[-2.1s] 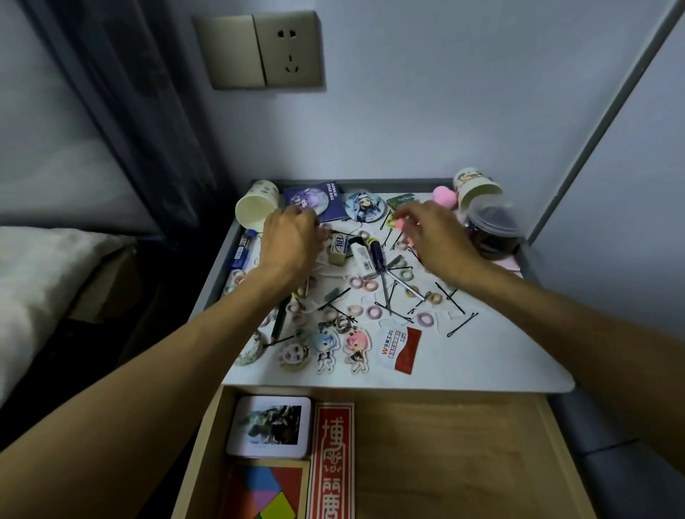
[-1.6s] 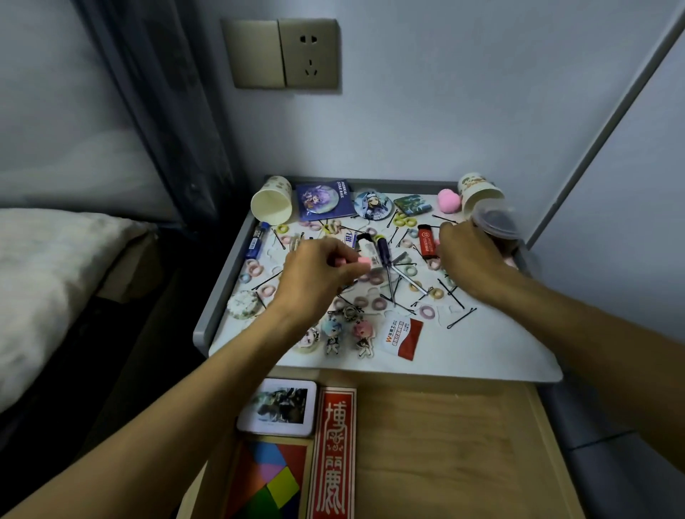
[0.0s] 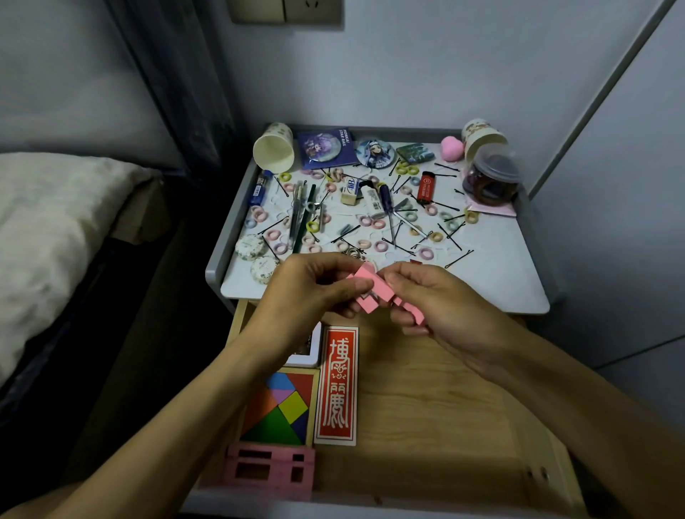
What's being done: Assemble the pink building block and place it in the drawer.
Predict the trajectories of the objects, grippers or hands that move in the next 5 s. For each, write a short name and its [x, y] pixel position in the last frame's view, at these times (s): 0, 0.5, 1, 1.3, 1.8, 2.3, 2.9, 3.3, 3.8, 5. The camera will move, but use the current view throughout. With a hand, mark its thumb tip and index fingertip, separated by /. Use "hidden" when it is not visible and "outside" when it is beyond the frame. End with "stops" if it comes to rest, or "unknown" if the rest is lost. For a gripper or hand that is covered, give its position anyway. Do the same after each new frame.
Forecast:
pink building block piece: [366, 301] [364, 297] [363, 297] [365, 297] [367, 297] [365, 295] [364, 303] [361, 307] [363, 316] [345, 312]
pink building block piece: [376, 281] [370, 279] [372, 282] [373, 282] [374, 278] [372, 278] [370, 284] [368, 291] [372, 302] [353, 297]
pink building block piece: [412, 311] [412, 287] [410, 289] [414, 287] [417, 287] [417, 285] [413, 289] [417, 290] [393, 277] [355, 281]
left hand: [360, 284]/[368, 273] [357, 283]/[364, 277] [355, 285]/[365, 274] [356, 285]/[365, 275] [354, 281]/[368, 274] [353, 282]/[364, 273] [357, 285]/[364, 279] [351, 287]/[359, 284] [357, 295]/[361, 289] [339, 295]/[347, 291]
right hand: [384, 274]/[369, 289] [371, 287]/[373, 280] [370, 293]/[370, 278] [370, 299]/[372, 278] [377, 286]/[374, 273] [375, 288]/[371, 270] [370, 293]/[366, 276] [407, 249]/[390, 287] [382, 275]/[374, 267] [353, 310]/[350, 265]

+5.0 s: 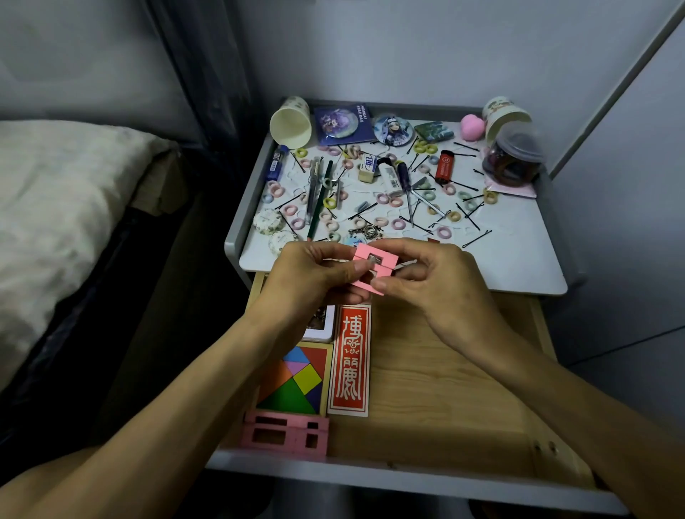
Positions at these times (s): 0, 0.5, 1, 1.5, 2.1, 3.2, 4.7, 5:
pink building block piece: [367, 285] [364, 286] [360, 287] [351, 289] [326, 306] [312, 323] [305, 339] [288, 410]
pink building block piece: [376, 270] [372, 270] [369, 272] [361, 275] [335, 293] [320, 311] [314, 328] [292, 396]
pink building block piece: [378, 254] [375, 254] [372, 255] [365, 260] [341, 281] [323, 298] [318, 315] [295, 384]
left hand: [362, 267]/[370, 263] [360, 261]/[369, 263] [356, 262]/[366, 261] [353, 261]/[358, 267] [327, 278]/[332, 287] [315, 302]/[314, 311] [308, 321]/[305, 330] [271, 285]/[242, 288]
right hand: [376, 282]/[373, 238] [374, 284]/[369, 237] [370, 288]/[368, 240] [357, 292]/[356, 244] [333, 316]/[336, 262] [318, 334]/[319, 284] [311, 353]/[312, 307] [297, 419]/[287, 376]

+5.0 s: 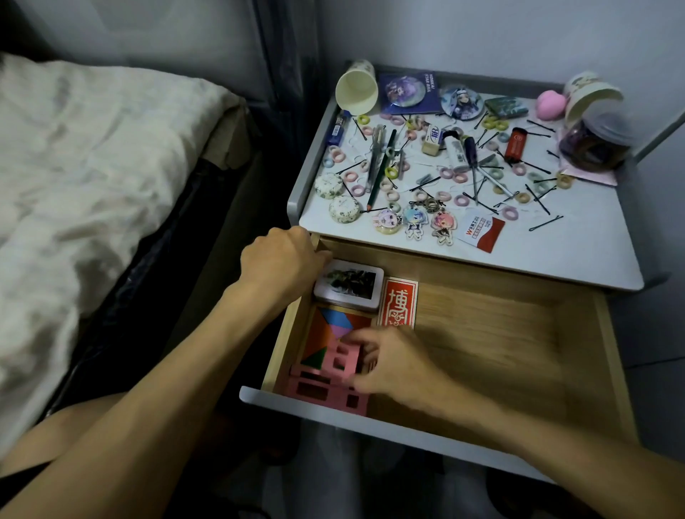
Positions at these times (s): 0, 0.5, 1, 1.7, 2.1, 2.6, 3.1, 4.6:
pink building block piece: [337, 369] [313, 390] [311, 394] [306, 392] [303, 391] [303, 390] [298, 389] [313, 384]
pink building block piece: [341, 356] [317, 377] [315, 382] [310, 381] [306, 380] [307, 379] [301, 377] [316, 372]
pink building block piece: [345, 346] [320, 368] [318, 372] [312, 371] [308, 371] [307, 369] [304, 368] [318, 362]
left hand: [330, 248]/[300, 249] [340, 257]/[314, 262] [334, 267]/[315, 259] [334, 270]/[313, 261] [333, 270]/[315, 261] [332, 270]/[314, 258] [331, 270]/[313, 256] [408, 191]/[396, 170]
right hand: [346, 379]/[338, 338] [318, 387]/[317, 373] [328, 385]/[311, 360] [325, 374]/[314, 367] [320, 374]/[302, 362] [322, 376]/[300, 361] [314, 381]/[300, 362] [470, 244]/[465, 219]

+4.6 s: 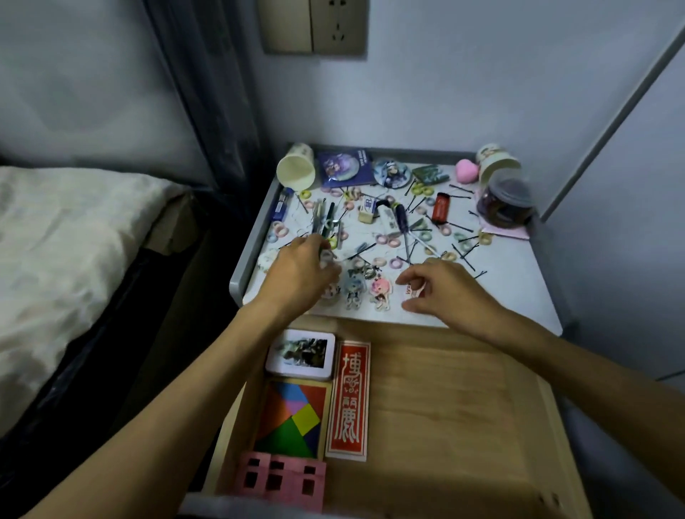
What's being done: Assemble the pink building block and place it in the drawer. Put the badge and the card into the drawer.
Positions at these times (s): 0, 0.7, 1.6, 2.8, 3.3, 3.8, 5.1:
badge in purple packaging: [346, 168] [355, 165] [363, 155] [351, 285] [341, 276] [369, 308] [363, 319]
green patterned card: [430, 174] [425, 172] [437, 145] [362, 275] [351, 265] [375, 286] [355, 301]
red and white card: [415, 289] [415, 289] [415, 289] [418, 282] [425, 253] [403, 270] [390, 290]
left hand: [340, 264]/[329, 245] [364, 167]/[343, 158] [354, 147]/[351, 129] [356, 273]/[351, 290] [346, 265]/[348, 275] [376, 308]/[379, 300] [363, 305]/[366, 311]
right hand: [403, 307]/[398, 283] [423, 169]/[429, 172] [431, 157]/[437, 149] [407, 296]/[419, 262] [406, 257]/[413, 237] [392, 273]/[385, 260] [376, 296]/[372, 271]

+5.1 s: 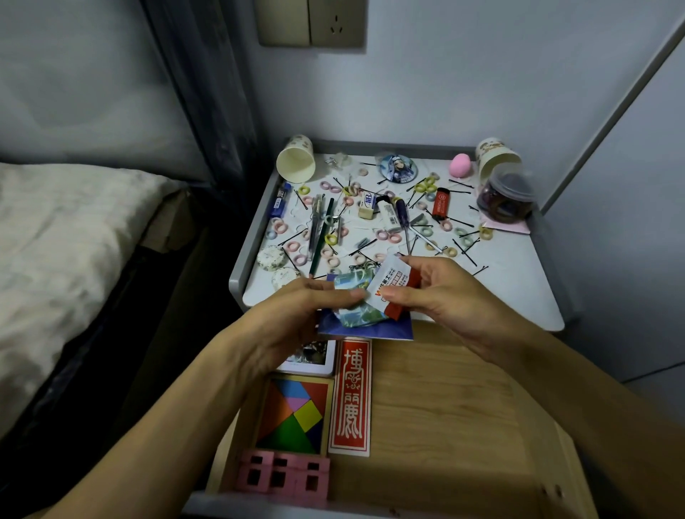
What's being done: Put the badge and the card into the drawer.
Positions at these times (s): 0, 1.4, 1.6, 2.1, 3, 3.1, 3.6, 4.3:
badge in purple packaging: [366, 316] [333, 306] [333, 307] [336, 311] [221, 269] [221, 267] [227, 270] [231, 270]
green patterned card: [356, 297] [340, 300] [337, 301] [339, 305] [287, 345] stops
red and white card: [393, 286] [376, 295] [372, 297] [370, 303] [310, 343] [304, 343] [311, 345] [319, 348]
left hand: [367, 302]/[369, 307] [340, 302]/[325, 315] [337, 303]/[325, 315] [339, 310]/[327, 321] [225, 271]/[221, 270] [227, 269]/[222, 268] [234, 271]/[228, 271] [235, 275]/[230, 270]
right hand: [379, 293]/[375, 267] [363, 301]/[356, 288] [360, 303]/[357, 289] [358, 310]/[352, 294] [300, 350]/[300, 348] [292, 350]/[297, 347] [302, 351]/[301, 346] [323, 349]/[324, 353]

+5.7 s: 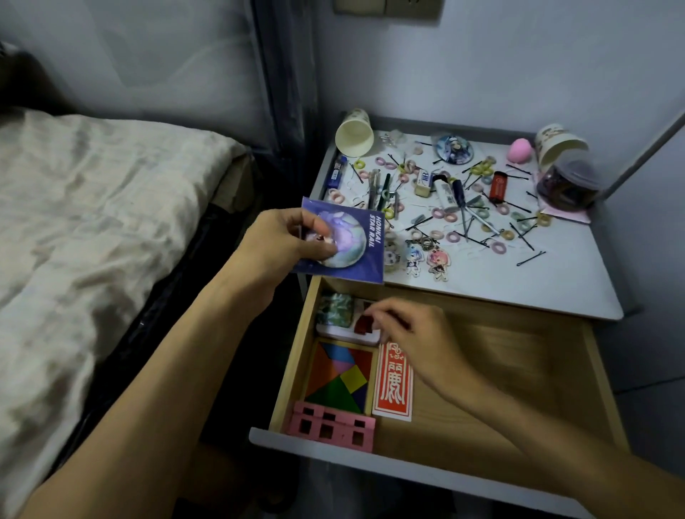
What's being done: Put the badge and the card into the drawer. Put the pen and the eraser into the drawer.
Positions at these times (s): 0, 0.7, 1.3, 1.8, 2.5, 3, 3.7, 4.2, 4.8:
badge in purple packaging: [341, 240] [365, 377] [339, 372] stops
clear pen and green pencil: [380, 190] [380, 190] [380, 190] [380, 190] [380, 190] [375, 216] [418, 168] [461, 281] [429, 243]
dark blue handled screwdrivers: [459, 195] [459, 195] [459, 195] [459, 195] [459, 195] [458, 184] [485, 154] [487, 252] [465, 254]
left hand: [335, 251]/[329, 236] [336, 299]/[331, 296] [336, 294]/[332, 297] [334, 281]/[321, 286] [379, 200]/[371, 187] [382, 192]/[376, 181] [411, 182]/[414, 162] [456, 295]/[462, 260] [462, 237]/[450, 247]
right hand: [378, 311]/[367, 311] [389, 389]/[388, 389] [357, 381]/[358, 378] [371, 364]/[376, 372] [458, 208]/[461, 206] [465, 189]/[471, 195] [482, 166]/[473, 173] [470, 257]/[454, 267] [449, 258]/[441, 263]

